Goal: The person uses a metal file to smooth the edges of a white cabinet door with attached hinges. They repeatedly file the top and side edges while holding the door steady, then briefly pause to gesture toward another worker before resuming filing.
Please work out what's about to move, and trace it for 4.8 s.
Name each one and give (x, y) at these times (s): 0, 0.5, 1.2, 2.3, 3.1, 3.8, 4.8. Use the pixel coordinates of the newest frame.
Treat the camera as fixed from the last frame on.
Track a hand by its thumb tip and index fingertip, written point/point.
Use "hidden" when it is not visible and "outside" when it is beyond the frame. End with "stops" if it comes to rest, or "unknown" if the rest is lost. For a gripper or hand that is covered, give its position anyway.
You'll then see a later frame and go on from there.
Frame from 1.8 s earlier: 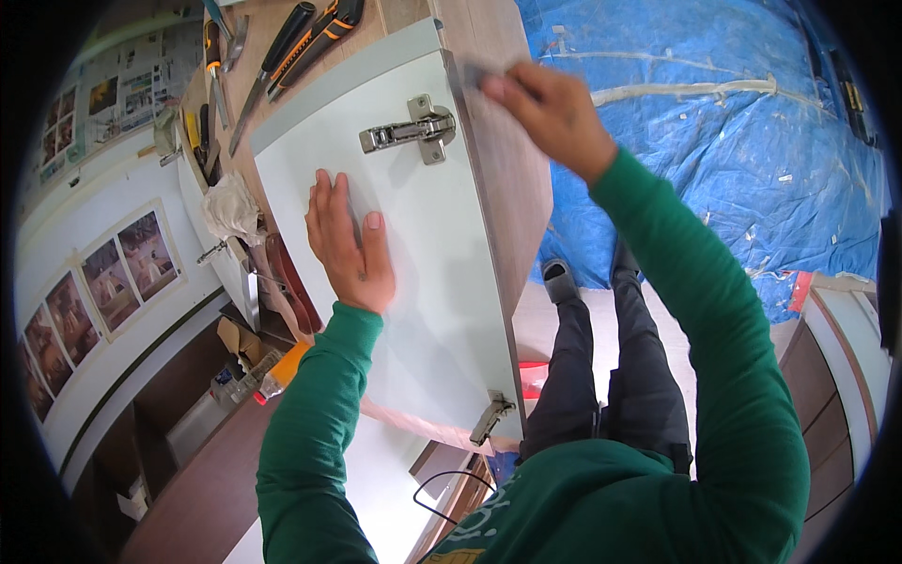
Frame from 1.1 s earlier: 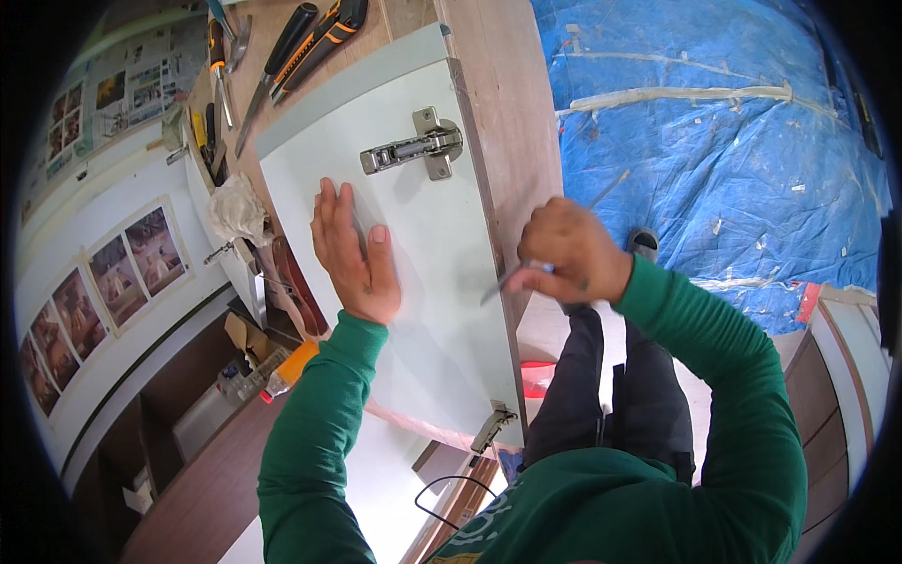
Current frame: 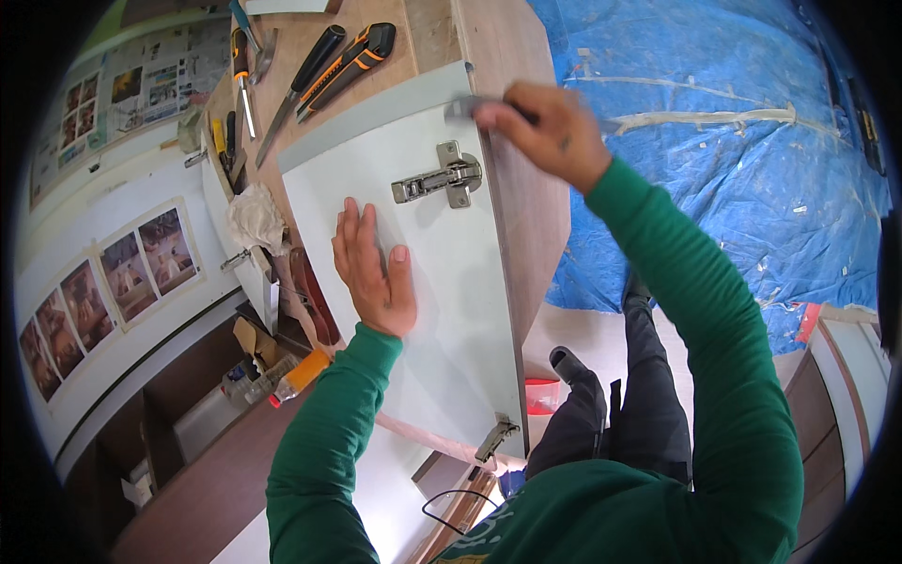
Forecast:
flat metal file: (540, 114) (537, 83) (530, 110) (567, 160) (561, 119) (558, 139) (518, 75)
right hand: (478, 121)/(508, 125) (477, 82)/(513, 94) (461, 94)/(493, 103) (547, 86)/(529, 145) (500, 95)/(527, 120) (497, 121)/(534, 140) (471, 76)/(501, 86)

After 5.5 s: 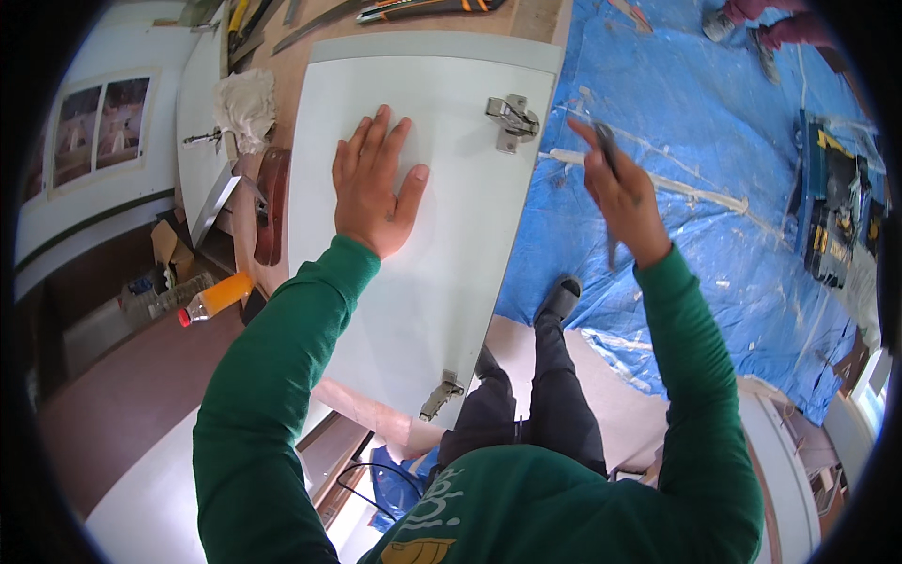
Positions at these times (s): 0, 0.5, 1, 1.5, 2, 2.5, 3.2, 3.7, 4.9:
flat metal file: (613, 176) (599, 183) (594, 159) (594, 168) (593, 129) (583, 135) (551, 246) (544, 291) (581, 353)
right hand: (578, 163)/(566, 130) (611, 108)/(564, 165) (569, 111)/(562, 141) (593, 104)/(561, 126) (555, 107)/(566, 128) (546, 126)/(557, 130) (510, 249)/(519, 240) (502, 308)/(511, 302) (567, 356)/(568, 359)

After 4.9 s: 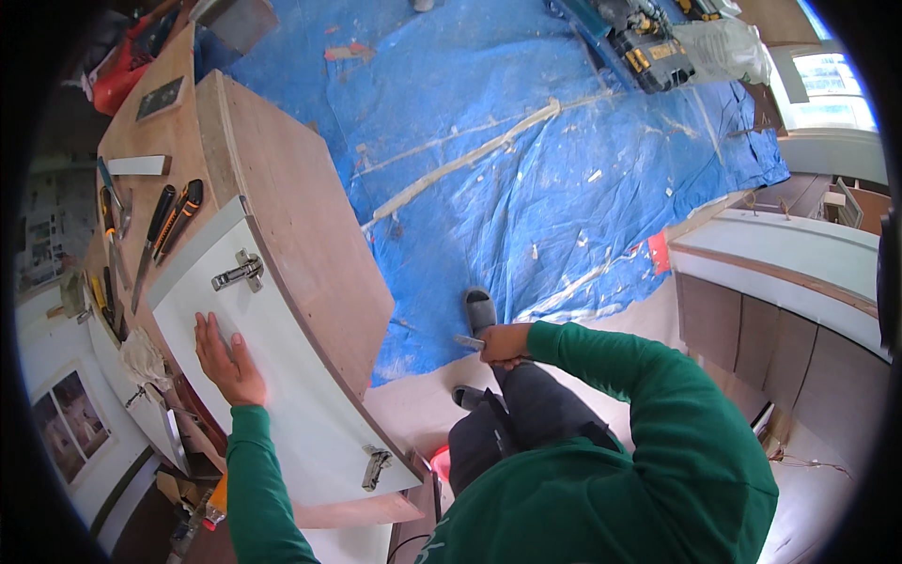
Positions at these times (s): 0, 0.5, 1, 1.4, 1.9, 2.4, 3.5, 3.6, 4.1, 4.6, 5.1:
flat metal file: (490, 348) (575, 341) (613, 403) (601, 382) (612, 400) (262, 464) (570, 345) (571, 348) (543, 337) (558, 346) (572, 348)
left hand: (233, 335)/(210, 313) (233, 325)/(211, 305) (331, 349)/(304, 316) (401, 463)/(380, 458) (445, 548)/(457, 525) (204, 538)/(172, 500) unknown
right hand: (481, 361)/(486, 361) (569, 359)/(573, 359) (597, 408)/(599, 413) (596, 399)/(597, 398) (601, 420)/(593, 414) (274, 488)/(213, 428) (568, 356)/(572, 361) (570, 357)/(575, 360) (537, 345)/(544, 352) (550, 362)/(556, 362) (568, 359)/(575, 359)

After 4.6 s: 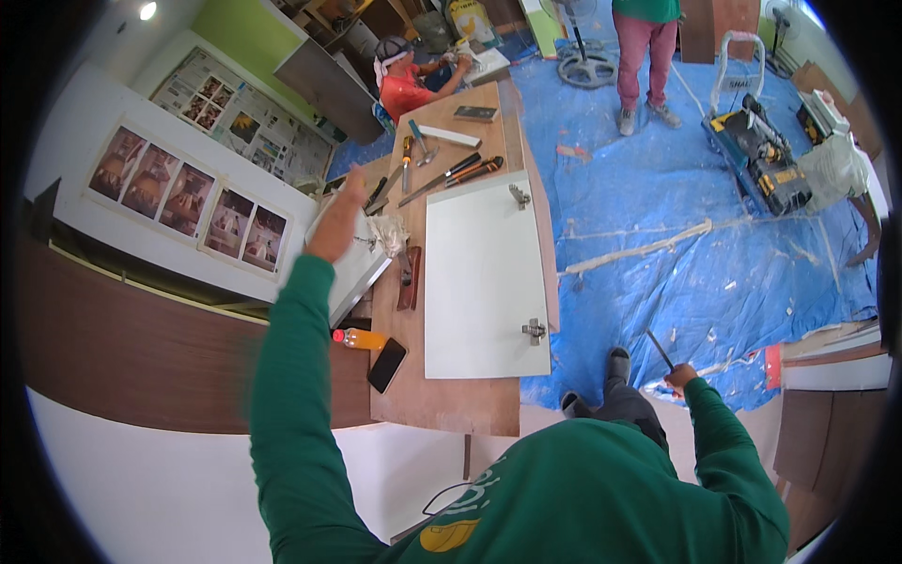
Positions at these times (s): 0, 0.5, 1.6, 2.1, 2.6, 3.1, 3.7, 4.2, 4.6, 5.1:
flat metal file: (672, 367) (682, 374) (691, 376) (650, 347) (608, 237) outside outside outside outside (540, 32)
left hand: (360, 192)/(364, 172) (507, 377)/(502, 400) (525, 414)/(529, 397) (516, 396)/(525, 396) (505, 405)/(506, 406) (462, 467)/(464, 465) (464, 460)/(469, 460) (464, 458)/(470, 458) (462, 461)/(469, 461) (459, 472)/(467, 472)
right hand: (663, 379)/(667, 383) (677, 381)/(682, 389) (684, 393)/(687, 392) (644, 360)/(643, 363) (593, 239)/(593, 242) outside outside outside outside (540, 40)/(539, 39)

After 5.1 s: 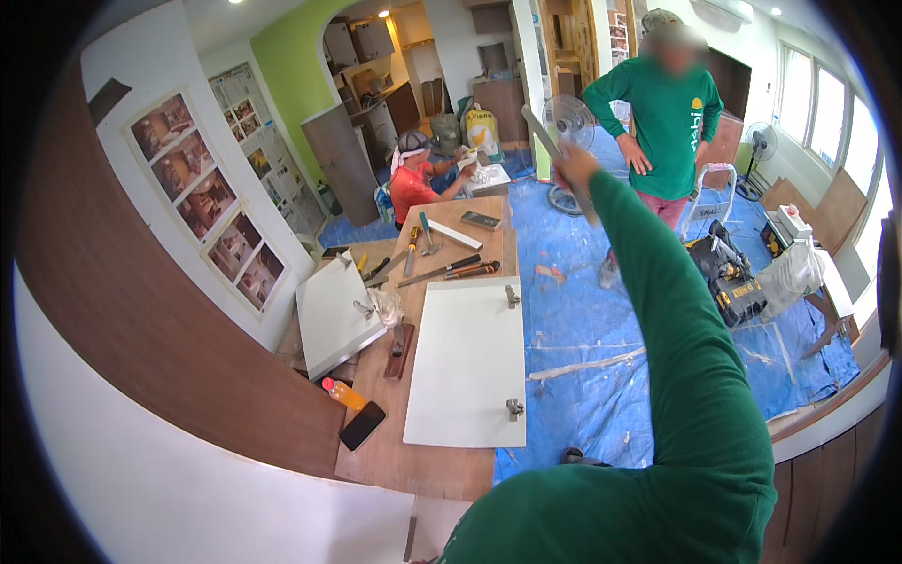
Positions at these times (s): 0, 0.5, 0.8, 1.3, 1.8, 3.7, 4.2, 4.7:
flat metal file: (560, 162) (614, 348) (625, 453) (621, 562) outside hidden hidden hidden
left hand: (421, 537)/(428, 539) (402, 507)/(404, 504) (484, 455)/(487, 459) (533, 513)/(540, 506) (562, 514)/(571, 508) (553, 518)/(557, 511) stops
right hand: (558, 168)/(557, 167) (658, 537)/(660, 529) (641, 479)/(642, 485) outside outside outside outside outside

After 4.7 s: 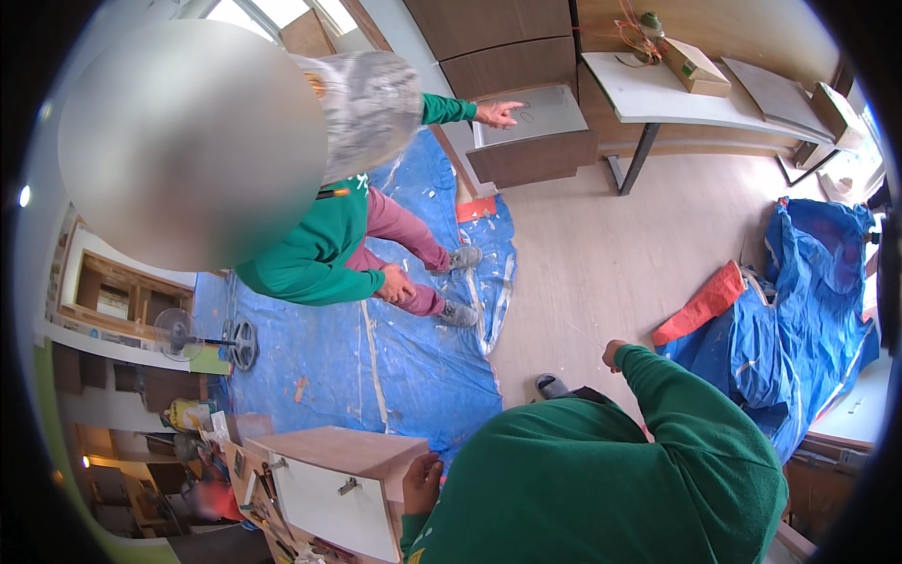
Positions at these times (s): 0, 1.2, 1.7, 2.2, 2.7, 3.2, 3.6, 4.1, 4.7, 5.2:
flat metal file: hidden hidden (599, 328) (541, 168) (581, 299) (617, 362) (602, 366) (606, 363) (603, 354) (584, 349)
left hand: (437, 465)/(435, 458) (444, 465)/(443, 457) (440, 464)/(440, 455) (419, 505)/(418, 500) (461, 520)/(477, 518) (475, 512)/(487, 513) (479, 519)/(491, 519) (490, 524)/(501, 525) (486, 522)/(496, 524) (468, 523)/(476, 526)
right hand: (607, 365)/(610, 375) (608, 363)/(610, 374) (597, 332)/(601, 348) (536, 183)/(538, 195) (595, 322)/(596, 315) (626, 380)/(634, 380) (612, 372)/(619, 380) (615, 367)/(622, 378) (610, 358)/(613, 365) (587, 357)/(595, 359)

